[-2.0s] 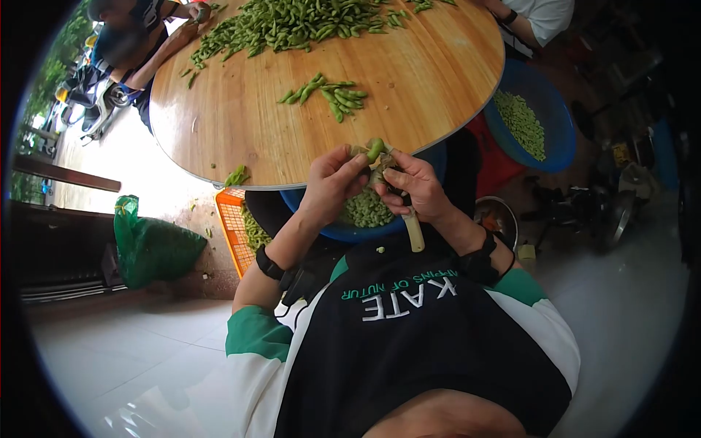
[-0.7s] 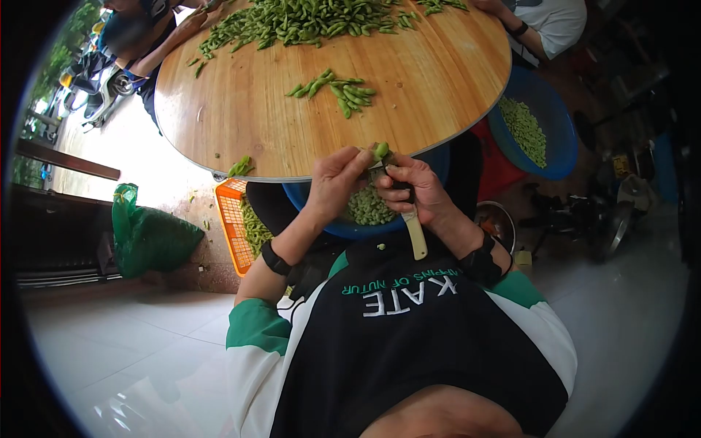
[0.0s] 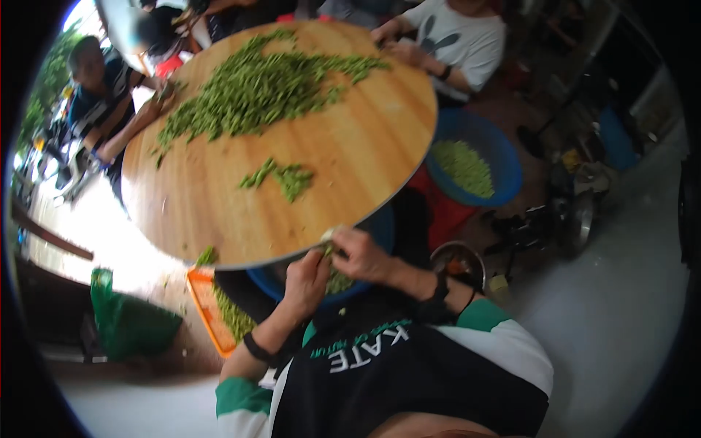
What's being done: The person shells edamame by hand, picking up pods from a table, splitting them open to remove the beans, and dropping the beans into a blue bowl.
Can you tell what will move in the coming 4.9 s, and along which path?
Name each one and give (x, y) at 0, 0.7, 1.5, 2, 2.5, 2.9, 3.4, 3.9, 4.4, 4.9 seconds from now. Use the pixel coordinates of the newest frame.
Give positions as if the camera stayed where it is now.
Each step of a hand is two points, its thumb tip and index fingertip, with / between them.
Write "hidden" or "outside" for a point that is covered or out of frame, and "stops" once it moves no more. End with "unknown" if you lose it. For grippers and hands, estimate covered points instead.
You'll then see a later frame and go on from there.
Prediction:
small knife with a cream handle: hidden hidden hidden (355, 278) (357, 278) (343, 255) (341, 250) (366, 275) (356, 277) (358, 279)
green edamame pod: (245, 182) (245, 182) (241, 173) (314, 231) (316, 237) (328, 249) hidden hidden hidden hidden
green edamame pod: (252, 183) (252, 183) (252, 183) (252, 183) (252, 183) (252, 183) (252, 183) (250, 175) (314, 226) (314, 234)
left hand: (328, 260)/(325, 262) (330, 270)/(328, 255) (240, 176)/(238, 172) (308, 235)/(310, 235) (307, 240)/(308, 238) (320, 243)/(322, 244) (233, 280)/(234, 268) (254, 179)/(248, 177) (309, 234)/(308, 229) (308, 240)/(309, 234)
right hand: (332, 256)/(330, 242) (346, 247)/(346, 239) (326, 261)/(322, 248) (326, 243)/(311, 229) (329, 248)/(314, 234) (333, 258)/(326, 237) (333, 260)/(336, 248) (337, 249)/(327, 237) (327, 243)/(310, 228) (328, 248)/(312, 233)

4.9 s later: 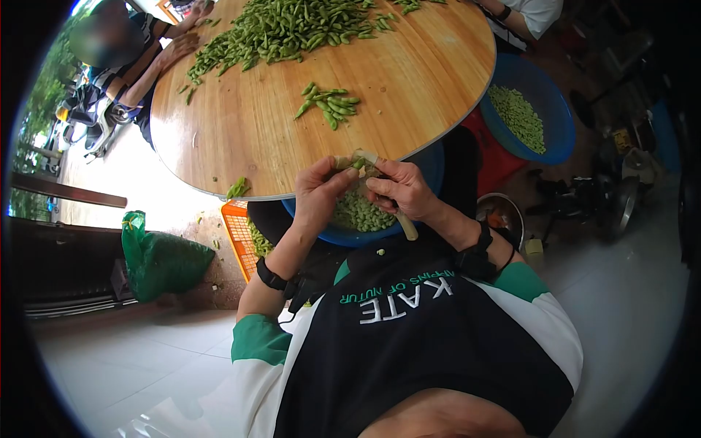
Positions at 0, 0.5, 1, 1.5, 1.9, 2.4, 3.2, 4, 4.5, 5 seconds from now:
small knife with a cream handle: (403, 219) (391, 186) (411, 221) (403, 207) (410, 228) (407, 225) (390, 192) (400, 215) (401, 224) (406, 223)
green edamame pod: (358, 164) (369, 178) (369, 166) (366, 179) (366, 177) (364, 180) hidden hidden hidden hidden
green edamame pod: (303, 109) (303, 109) (303, 109) (303, 109) (303, 109) (303, 109) (303, 109) (344, 152) (358, 163) (365, 167)
left hand: (350, 170)/(352, 165) (358, 174)/(362, 174) (365, 183)/(364, 167) (356, 187)/(356, 177) (360, 185)/(361, 185) (357, 183)/(359, 178) (270, 199)/(263, 199) (338, 158)/(342, 159) (351, 168)/(351, 169) (351, 172)/(357, 165)
right hand: (373, 181)/(355, 163) (379, 188)/(364, 167) (385, 172)/(370, 170) (379, 194)/(366, 167) (381, 190)/(362, 175) (379, 189)/(363, 176) (380, 203)/(376, 191) (373, 168)/(359, 159) (376, 176)/(358, 168) (382, 177)/(361, 167)

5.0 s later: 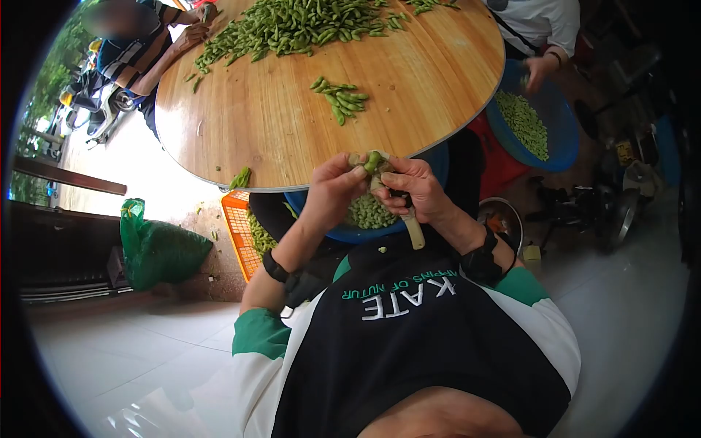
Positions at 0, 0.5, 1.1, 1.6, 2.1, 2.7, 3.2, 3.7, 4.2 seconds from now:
small knife with a cream handle: (411, 221) (412, 225) (394, 173) hidden hidden (408, 205) (407, 210) (415, 216) (414, 214)
green edamame pod: (373, 162) (375, 159) (375, 167) (313, 217) hidden hidden hidden hidden hidden
green edamame pod: hidden hidden hidden hidden (318, 79) (373, 132) (375, 140) (374, 154) (377, 148)
left hand: (358, 168)/(364, 161) (363, 171)/(365, 154) (369, 179)/(368, 182) (299, 225)/(306, 215) (318, 84)/(313, 86) (360, 138)/(364, 137) (363, 146)/(365, 145) (368, 156)/(364, 151) (365, 154)/(367, 160)
right hand: (389, 174)/(368, 163) (391, 168)/(374, 162) (381, 168)/(384, 149) (377, 199)/(378, 188) (381, 190)/(379, 174) (389, 149)/(375, 149) (386, 159)/(368, 149) (391, 164)/(374, 153) (394, 162)/(381, 159)

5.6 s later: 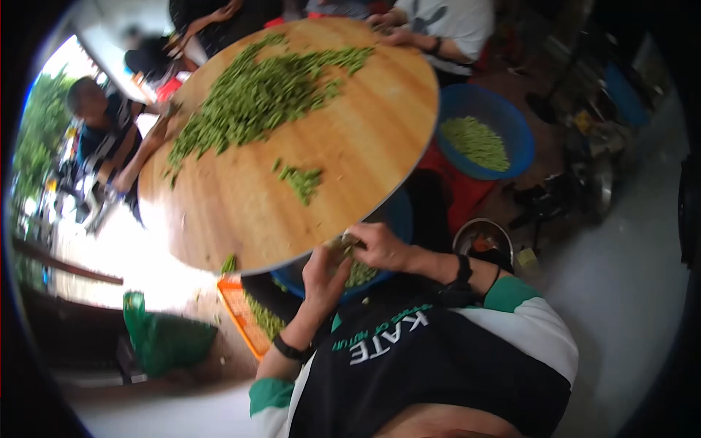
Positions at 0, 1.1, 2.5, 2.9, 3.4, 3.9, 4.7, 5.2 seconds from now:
small knife with a cream handle: hidden (369, 261) (376, 269) (370, 270) (375, 256) (377, 260) (378, 267) (352, 251)
green edamame pod: hidden (299, 203) (330, 224) (329, 218) (330, 240) (339, 246) (340, 244) (332, 257)
left hand: (346, 260)/(341, 250) (292, 210)/(296, 205) (321, 232)/(326, 234) (321, 233)/(322, 227) (333, 247)/(328, 252) (334, 255)/(330, 259) (333, 252)/(335, 248) (329, 260)/(324, 263)
right hand: (354, 248)/(349, 238) (339, 227)/(326, 221) (344, 228)/(329, 227) (341, 230)/(328, 227) (342, 236)/(338, 231) (346, 251)/(346, 241) (345, 240)/(345, 244) (340, 256)/(331, 242)

